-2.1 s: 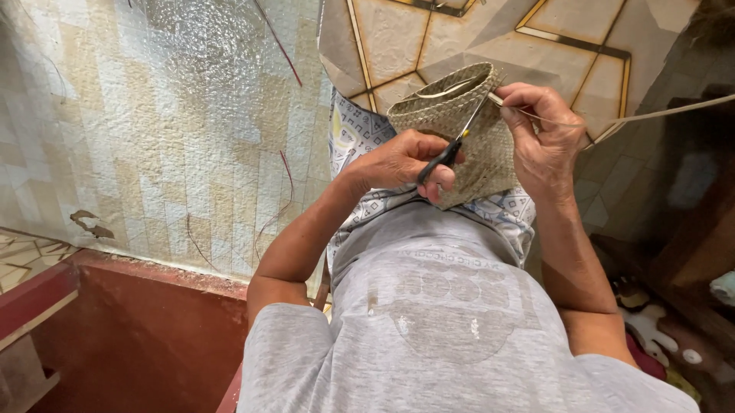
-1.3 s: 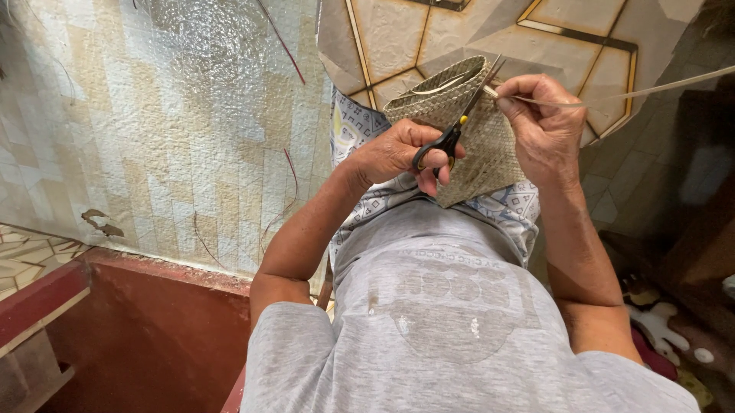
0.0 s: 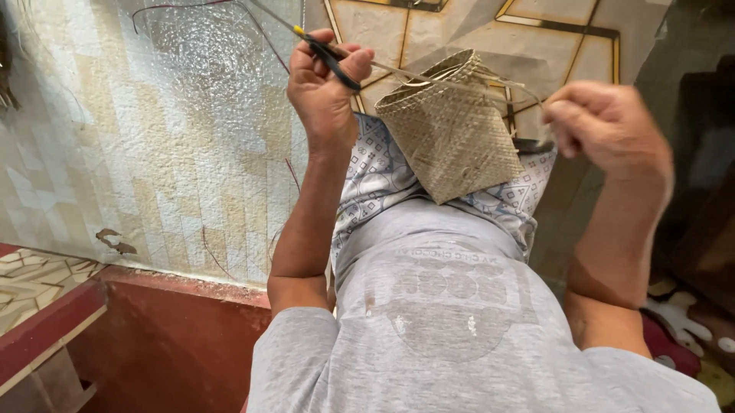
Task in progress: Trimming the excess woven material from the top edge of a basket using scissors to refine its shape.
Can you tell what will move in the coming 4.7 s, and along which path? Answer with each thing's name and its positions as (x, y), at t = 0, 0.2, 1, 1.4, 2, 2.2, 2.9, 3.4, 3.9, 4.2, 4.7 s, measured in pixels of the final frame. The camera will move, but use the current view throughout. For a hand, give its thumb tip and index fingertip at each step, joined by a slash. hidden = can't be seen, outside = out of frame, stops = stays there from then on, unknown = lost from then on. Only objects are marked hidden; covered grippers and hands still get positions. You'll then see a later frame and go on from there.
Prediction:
black-handled scissors with yellow pivot: (300, 32) (297, 36) (373, 69) (420, 57) (470, 67) (477, 53) (461, 44) (469, 36) (468, 30) (408, 122) (427, 156)
woven straw basket: (450, 130) (450, 130) (450, 130) (450, 130) (466, 166) (468, 170) (451, 169) (453, 166) (459, 161) (455, 153) (460, 153)
long thin straw strip: (448, 85) (446, 85) (457, 100) (676, 28) hidden hidden hidden hidden hidden hidden hidden
left hand: (363, 58)/(331, 35) (356, 63)/(326, 42) (432, 101)/(400, 61) (436, 87)/(408, 35) (463, 119)/(472, 55) (468, 117)/(487, 53) (463, 104)/(475, 41) (468, 101)/(478, 39) (472, 87)/(467, 23) (425, 153)/(426, 125) (426, 201)/(433, 177)
right hand: (548, 114)/(539, 122) (633, 72)/(625, 80) (490, 105)/(478, 111) (679, 52)/(669, 41) (615, 71)/(620, 36) (507, 127)/(498, 94) (503, 122)/(494, 104) (503, 125)/(493, 104) (501, 100)/(499, 98) (510, 123)/(491, 84) (516, 120)/(508, 80)

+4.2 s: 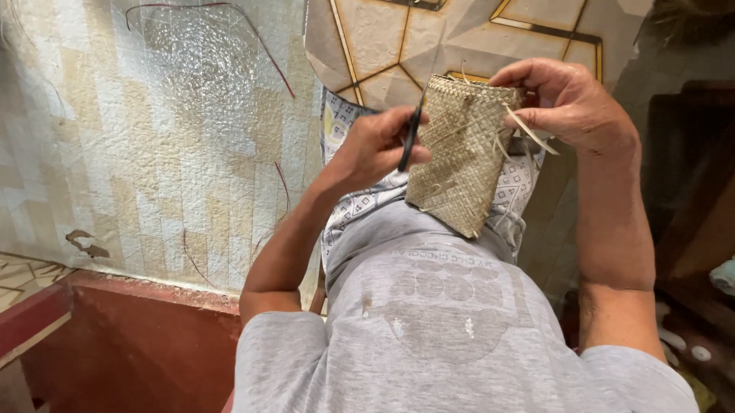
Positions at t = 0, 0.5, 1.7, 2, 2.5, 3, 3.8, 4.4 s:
black-handled scissors with yellow pivot: (416, 119) (432, 155) (431, 145) (427, 145) (429, 137) (434, 130) (448, 149) (450, 140)
woven straw basket: (459, 153) (465, 153) (452, 150) (449, 149) (445, 148) (445, 148) (467, 141) (440, 133)
left hand: (431, 151)/(432, 124) (430, 199)/(437, 176) (397, 146)/(394, 137) (393, 145)/(394, 132) (396, 138)/(399, 124) (401, 129)/(400, 119) (437, 191)/(446, 186) (439, 184)/(448, 178)
right hand: (514, 126)/(497, 88) (519, 124)/(514, 85) (507, 122)/(497, 72) (507, 119)/(496, 66) (504, 116)/(492, 60) (503, 115)/(491, 56) (512, 115)/(520, 70) (628, 65)/(562, 88)

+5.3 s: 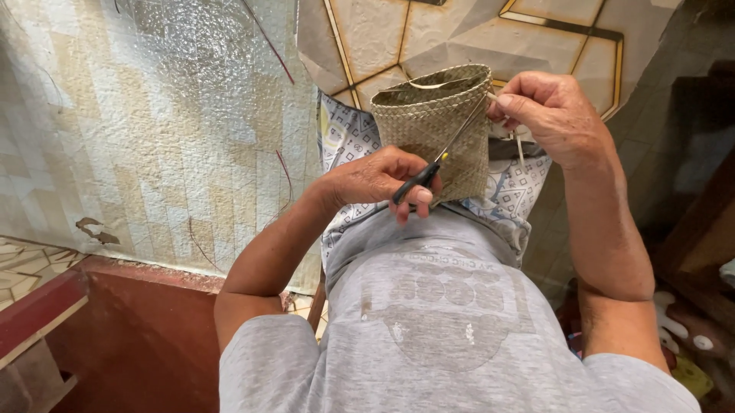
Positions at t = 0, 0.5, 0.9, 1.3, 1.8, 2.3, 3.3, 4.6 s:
black-handled scissors with yellow pivot: (442, 157) (451, 138) (454, 126) (456, 125) (448, 14) (459, 40) (450, 63) (446, 58)
woven straw basket: (439, 135) (439, 135) (439, 135) (433, 134) (438, 141) (462, 146) (445, 157) (446, 155)
short thin straw strip: (516, 135) (510, 132) (505, 132) (508, 128) (513, 125) (666, 85) hidden hidden
left hand: (425, 200)/(433, 196) (439, 178)/(444, 177) (436, 167)/(451, 166) (441, 167)/(451, 165) (449, 64)/outside (449, 105)/(458, 35) (452, 118)/(453, 62) (452, 115)/(448, 66)
right hand: (500, 102)/(496, 109) (493, 102)/(487, 107) (487, 100)/(484, 109) (487, 99)/(482, 106) (516, 90)/(509, 89) (671, 98)/(669, 75) (480, 131)/(469, 101) (496, 102)/(493, 85)

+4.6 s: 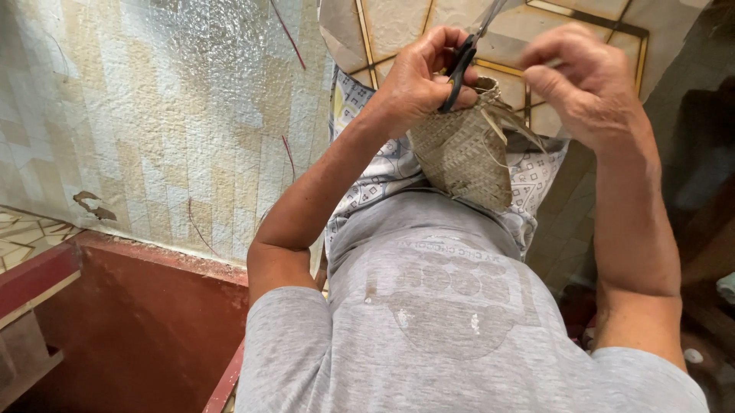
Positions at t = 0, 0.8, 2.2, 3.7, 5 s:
black-handled scissors with yellow pivot: (472, 42) (447, 157) (463, 127) (456, 44) (495, 53)
woven straw basket: (463, 145) (459, 127) (452, 123) (463, 136) (473, 135)
long thin straw strip: hidden hidden hidden (503, 104) (558, 172)
left hand: (473, 103)/(473, 51) (427, 205)/(445, 188) (443, 170)/(460, 161) (449, 107)/(454, 38) (482, 102)/(491, 49)
right hand: (519, 91)/(518, 73) (513, 107)/(509, 105) (501, 105)/(495, 103) (497, 115)/(502, 104) (511, 114)/(513, 118)

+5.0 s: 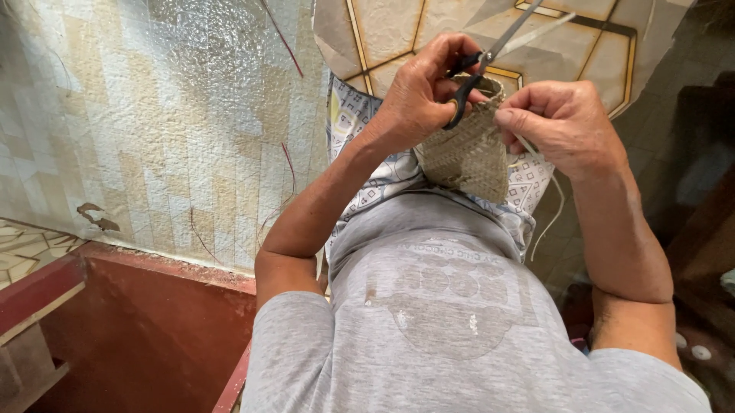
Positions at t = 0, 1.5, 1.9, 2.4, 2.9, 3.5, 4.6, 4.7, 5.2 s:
black-handled scissors with yellow pivot: (483, 60) (470, 130) (457, 113) (460, 93) (432, 99) (443, 124) (458, 140) (457, 137) (454, 104)
woven straw basket: (464, 140) (467, 118) stops
long thin straw strip: (549, 174) (534, 145) (526, 136) (515, 86) (541, 90) (556, 104) (524, 155) (529, 163) (489, 107)
left hand: (472, 107)/(479, 56) (447, 172)/(473, 163) (450, 167)/(466, 150) (506, 142)/(477, 82) (464, 140)/(440, 93) (479, 160)/(457, 113) (468, 160)/(454, 117) (468, 153)/(451, 110) (466, 131)/(451, 83)
right hand: (502, 118)/(504, 122) (502, 109)/(498, 113) (503, 104)/(499, 106) (527, 55)/(530, 45) (628, 28)/(633, 27) (650, 14)/(656, 7) (480, 154)/(477, 145) (478, 151)/(478, 151) (502, 100)/(503, 110)

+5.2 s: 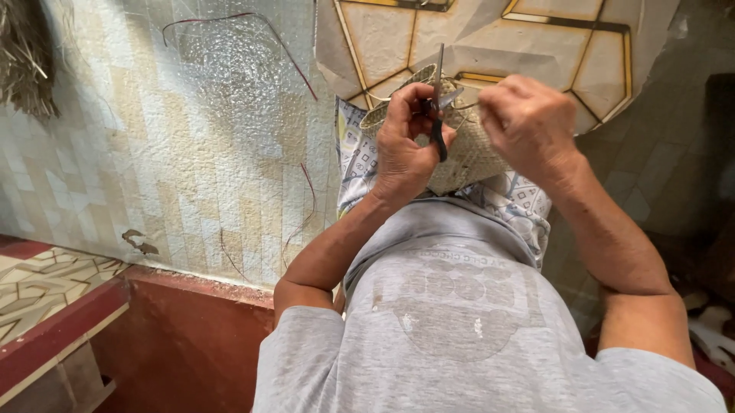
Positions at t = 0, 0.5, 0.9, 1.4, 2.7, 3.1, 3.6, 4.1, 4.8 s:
black-handled scissors with yellow pivot: (436, 108) (395, 110) (410, 117) (410, 110) (397, 114) (367, 96) (379, 101) (384, 115) (330, 92)
long thin straw strip: (473, 107) (482, 115) (447, 123) (468, 111) (458, 117) (469, 92) (426, 130) (449, 122) hidden
left hand: (451, 132)/(430, 89) (428, 151)/(403, 107) (443, 144)/(411, 97) (438, 143)/(414, 95) (428, 138)/(399, 101) (410, 136)/(381, 95) (423, 135)/(388, 96) (418, 144)/(387, 97) (379, 114)/(337, 79)
right hand: (488, 99)/(489, 108) (546, 65)/(534, 68) (463, 129)/(454, 125) (503, 81)/(497, 91) (489, 106)/(489, 105) (593, 34)/(582, 69) (429, 127)/(429, 126) (482, 105)/(479, 108) (572, 4)/(567, 4)

